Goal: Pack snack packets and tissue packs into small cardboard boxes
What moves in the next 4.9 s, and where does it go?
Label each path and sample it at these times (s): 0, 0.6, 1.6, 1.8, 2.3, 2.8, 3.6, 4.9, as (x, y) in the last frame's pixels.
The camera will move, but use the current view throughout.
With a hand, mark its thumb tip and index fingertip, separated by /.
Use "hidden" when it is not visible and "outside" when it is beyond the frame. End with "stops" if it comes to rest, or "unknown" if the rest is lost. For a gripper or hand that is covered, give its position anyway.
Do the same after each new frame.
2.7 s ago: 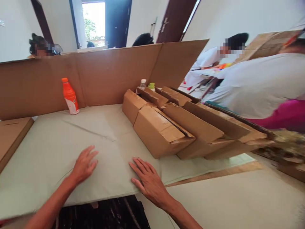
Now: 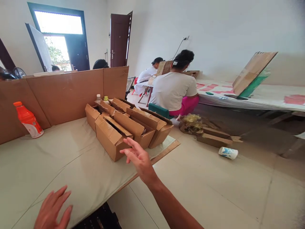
small cardboard box: (112, 137) (112, 138) (115, 144) (115, 144) (119, 143) (116, 142) stops
bunch of white-brown and red snack packets: hidden (111, 127) (109, 130) (109, 130) (80, 124) (50, 135) stops
right hand: (125, 150)/(123, 139) (120, 139)/(115, 141) (111, 136)/(113, 133) (111, 131)/(112, 132) (77, 117)/(79, 118) (91, 108)/(88, 110) (104, 113)/(102, 117) (94, 115)/(96, 113)

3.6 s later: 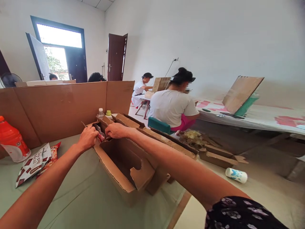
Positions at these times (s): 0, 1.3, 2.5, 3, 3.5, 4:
red and beige pistachio packet: (100, 135) (98, 133) (39, 182) stops
left hand: (101, 138)/(100, 134) (98, 148)/(97, 144) (62, 197)/(67, 191) (56, 186)/(58, 197) (47, 199)/(59, 193) (51, 195)/(60, 189)
right hand: (110, 133)/(106, 137) (96, 133)/(98, 129) unknown

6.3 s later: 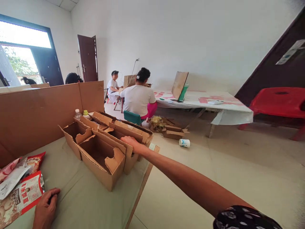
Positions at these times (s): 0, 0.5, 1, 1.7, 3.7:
small cardboard box: (123, 146) (123, 144) (123, 144) (125, 152) (117, 190)
red snack packet: hidden hidden (128, 135) (123, 142) (88, 149)
left hand: (56, 194)/(59, 192) (56, 195)/(60, 193) (56, 196)/(61, 193) (75, 168)/(85, 159) (31, 219)/(39, 212)
right hand: (121, 149)/(122, 146) (120, 141)/(120, 138) (119, 134)/(122, 134) (115, 139)/(118, 136) (76, 151)/(86, 158)

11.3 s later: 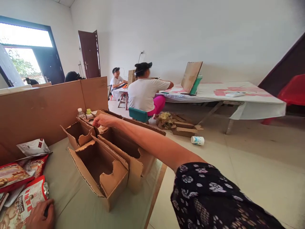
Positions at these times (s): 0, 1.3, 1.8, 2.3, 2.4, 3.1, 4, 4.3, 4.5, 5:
purple tissue pack: hidden hidden hidden (96, 117) (82, 119) (50, 167) stops
left hand: (49, 205)/(52, 203) (50, 205)/(54, 202) (50, 205)/(54, 201) (58, 204)/(57, 203) (60, 205)/(57, 202) (63, 203)/(61, 200) (51, 208)/(55, 203) (52, 209)/(56, 206) (52, 210)/(57, 206) (57, 207)/(58, 209)

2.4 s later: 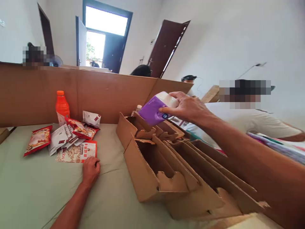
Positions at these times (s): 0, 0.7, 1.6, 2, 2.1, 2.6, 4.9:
small cardboard box: (176, 120) (176, 120) (176, 120) (176, 120) (176, 120) hidden (184, 126)
purple tissue pack: (158, 109) (103, 133) stops
purple tissue pack: hidden hidden hidden hidden hidden (161, 112) (96, 116)
left hand: (102, 161)/(99, 158) (104, 162)/(101, 158) (97, 158)/(98, 158) (98, 159)/(99, 160) (98, 160)/(100, 161) (99, 161)/(99, 162) (121, 149)/(118, 152)
right hand: (158, 109)/(165, 97) (100, 128)/(106, 125) (150, 123)/(152, 122) (148, 125)/(151, 123) unknown

